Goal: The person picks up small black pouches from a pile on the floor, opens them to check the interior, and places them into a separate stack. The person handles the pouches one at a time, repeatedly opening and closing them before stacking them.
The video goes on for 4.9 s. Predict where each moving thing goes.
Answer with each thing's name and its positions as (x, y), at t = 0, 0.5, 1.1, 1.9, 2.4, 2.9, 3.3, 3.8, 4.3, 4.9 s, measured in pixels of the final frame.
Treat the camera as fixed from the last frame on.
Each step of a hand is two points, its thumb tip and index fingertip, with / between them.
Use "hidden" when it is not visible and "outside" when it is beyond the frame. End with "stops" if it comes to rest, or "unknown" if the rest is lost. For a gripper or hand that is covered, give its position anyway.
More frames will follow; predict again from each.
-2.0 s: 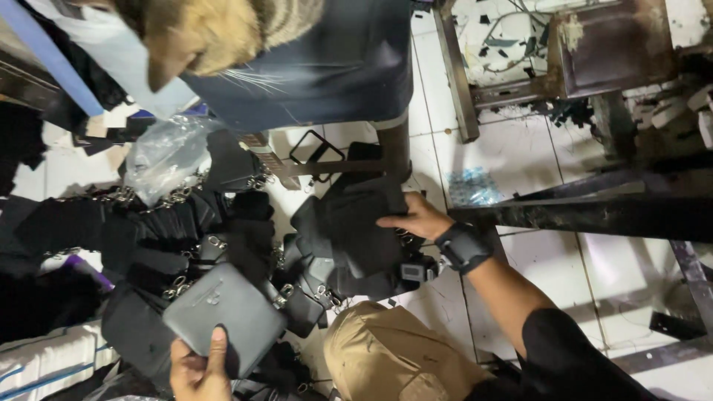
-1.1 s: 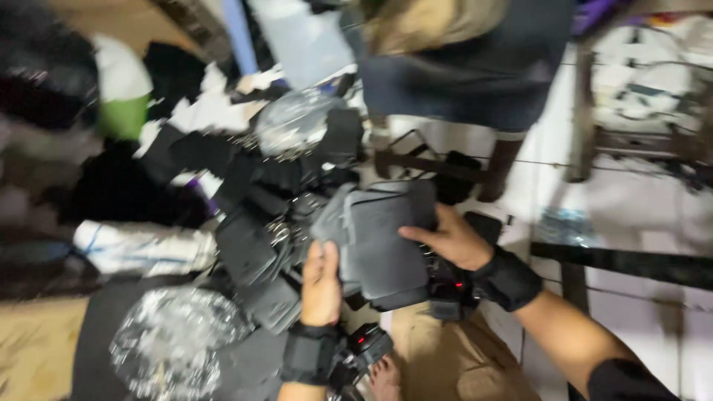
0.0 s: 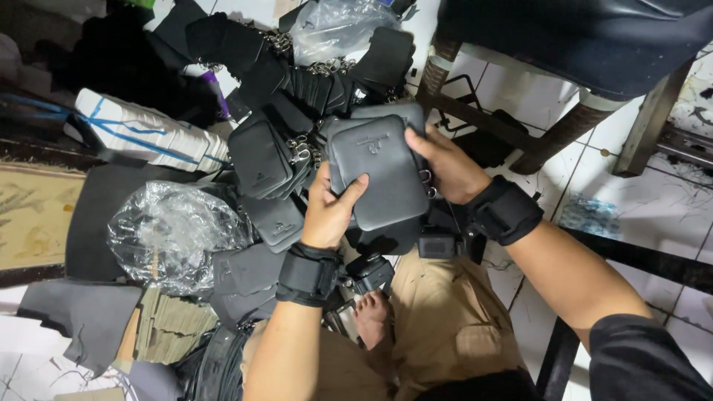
first bunch of black pouches: (377, 169) (352, 184) (344, 182) (303, 182) (265, 184) (340, 189) (368, 205) (351, 180) (383, 51) (388, 29)
left hand: (368, 177)/(355, 162) (375, 175)/(357, 159) (363, 167)/(342, 152) (344, 151)/(328, 149) (312, 146)/(298, 144) (355, 167)/(346, 150) (398, 170)/(385, 160) (375, 158)/(369, 156) (313, 179)/(306, 169) (307, 177)/(304, 169)
right hand: (408, 130)/(400, 124) (368, 149)/(369, 122) (373, 177)/(373, 142) (387, 146)/(385, 128) (425, 171)/(415, 149) (456, 127)/(448, 103) (419, 170)/(431, 153) (396, 181)/(402, 151) (416, 82)/(425, 67) (413, 56)/(433, 59)

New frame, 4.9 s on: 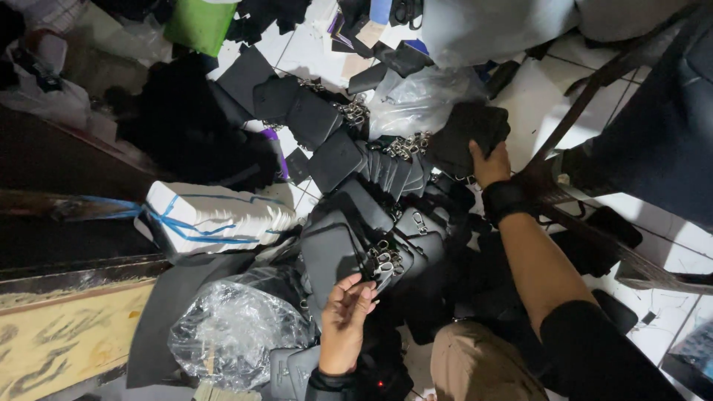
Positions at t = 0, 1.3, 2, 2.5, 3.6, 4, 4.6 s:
first bunch of black pouches: (468, 138) (475, 183) stops
second bunch of black pouches: hidden (577, 305) (579, 314) (534, 311) (514, 366) (519, 329) (577, 350)
left hand: (367, 294)/(362, 278) (389, 383)/(380, 354) outside/(374, 378) outside/(377, 379) outside/(381, 379) outside/(388, 377) outside/(380, 378)
right hand: (473, 144)/(492, 147) (560, 316)/(606, 300) (616, 319)/(624, 309) (546, 318)/(562, 309) (528, 374)/(529, 351) (535, 339)/(542, 333) (592, 359)/(600, 331)

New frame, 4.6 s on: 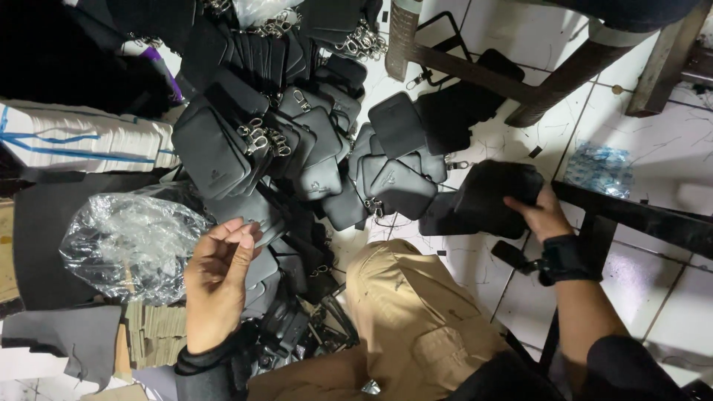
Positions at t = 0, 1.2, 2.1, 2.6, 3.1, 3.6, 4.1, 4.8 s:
second bunch of black pouches: (497, 198) (407, 202) (390, 200) (393, 198) (358, 184) (268, 170) (305, 40) outside
left hand: (248, 244)/(243, 225) (253, 234)/(245, 218) (255, 231)/(247, 213) (248, 228)/(241, 209) (309, 214)/(291, 183) (306, 160)/(257, 126) (287, 130)/(256, 109) (265, 139)/(252, 120)
right hand: (508, 202)/(520, 175) (417, 205)/(427, 187) (404, 197)/(406, 173) (414, 197)/(424, 183) (408, 169)/(406, 119) (317, 150)/(342, 75) (344, 60)/(363, 16) outside

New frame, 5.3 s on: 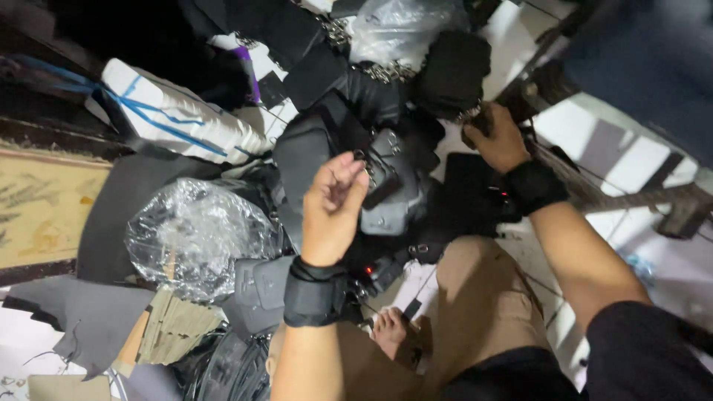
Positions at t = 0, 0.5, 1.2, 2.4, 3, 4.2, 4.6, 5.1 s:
second bunch of black pouches: (452, 71) (452, 71) (488, 59) (454, 82) (479, 171) stops
third bunch of black pouches: hidden hidden hidden hidden (461, 246) (464, 239) (444, 242) (492, 284)
left hand: (367, 179)/(352, 156) (368, 221)/(355, 196) (364, 220)/(351, 197) (374, 206)/(363, 184) (381, 219)/(368, 199) (352, 305)/(339, 278) (349, 306)/(335, 280) (390, 291)/(373, 265)
right hand: (461, 128)/(480, 107) (505, 195)/(513, 188) (462, 91)/(483, 75) (445, 129)/(458, 90) (499, 219)/(501, 208) (455, 235)/(464, 226) (446, 237)/(448, 236) (455, 237)/(451, 227)

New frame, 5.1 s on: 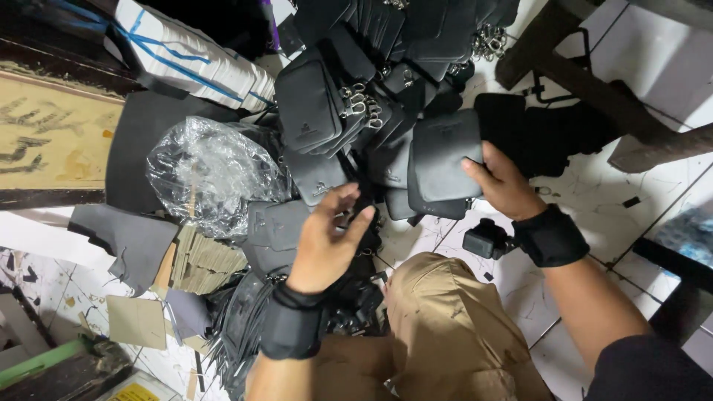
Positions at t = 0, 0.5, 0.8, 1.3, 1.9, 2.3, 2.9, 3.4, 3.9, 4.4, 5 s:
third bunch of black pouches: (446, 162) (432, 200) (372, 191) (342, 182) (275, 174) (307, 183) (286, 175) (282, 174) (290, 181) (301, 180) (307, 178)
few embossed black pouches: hidden hidden hidden hidden hidden hidden hidden hidden hidden (541, 145) (521, 145)
small black pouch with clip: (401, 205) (401, 205) (401, 205) (401, 205) (401, 205) (401, 205) (401, 205) (400, 198) (489, 133) (486, 130) (503, 133)
left hand: (373, 212)/(358, 187) (407, 199)/(398, 183) (354, 183)/(348, 178) (320, 189)/(318, 186) (258, 195)/(249, 189) (290, 199)/(284, 194) (263, 190)/(257, 182) (266, 201)/(265, 188) (270, 205)/(266, 198) (280, 206)/(275, 194) (284, 205)/(279, 199)
right hand: (464, 164)/(460, 154) (432, 195)/(423, 168) (430, 219)/(429, 212) (397, 245)/(382, 195) (421, 204)/(424, 195) (405, 210)/(411, 199) (440, 229)/(440, 234) (400, 197)/(414, 183) (495, 145)/(507, 143) (482, 147)/(508, 130) (530, 158)/(541, 145)

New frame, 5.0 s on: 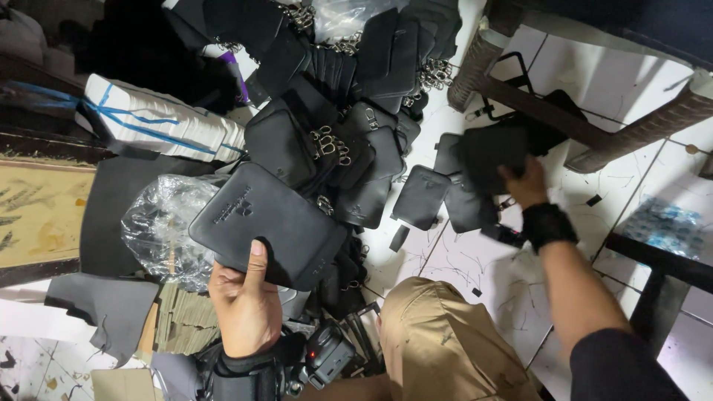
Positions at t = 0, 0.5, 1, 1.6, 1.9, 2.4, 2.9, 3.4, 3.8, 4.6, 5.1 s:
third bunch of black pouches: (267, 226) (297, 226) (323, 230) (371, 201) (361, 202) (338, 206) (331, 207) (331, 209) (324, 212) (331, 209) (328, 206)
few embossed black pouches: (494, 158) (503, 156) (539, 179) (411, 184) (376, 199) (351, 205) (343, 206) stops
bunch of small black pouches: hidden hidden hidden (529, 176) (529, 176) (500, 164) (519, 140) (482, 204) (487, 198) (468, 208) (448, 188)
left hand: (255, 251)/(250, 245) (282, 241)/(259, 215) (308, 240)/(287, 200) (363, 239)/(354, 219) (359, 224)/(357, 220) (331, 224)/(329, 221) (322, 227)/(320, 224) (324, 229)/(322, 226) (318, 228)/(318, 225) (322, 229)/(322, 226) (315, 230)/(321, 229)
right hand: (503, 170)/(512, 157) (509, 172)/(519, 166) (565, 195)/(560, 192) (429, 211)/(422, 176) (400, 218)/(396, 187) (516, 169)/(545, 160) (519, 146)/(532, 132) (486, 196)/(504, 179) (496, 192)/(500, 184) (474, 206)/(479, 200) (454, 191)/(457, 178)

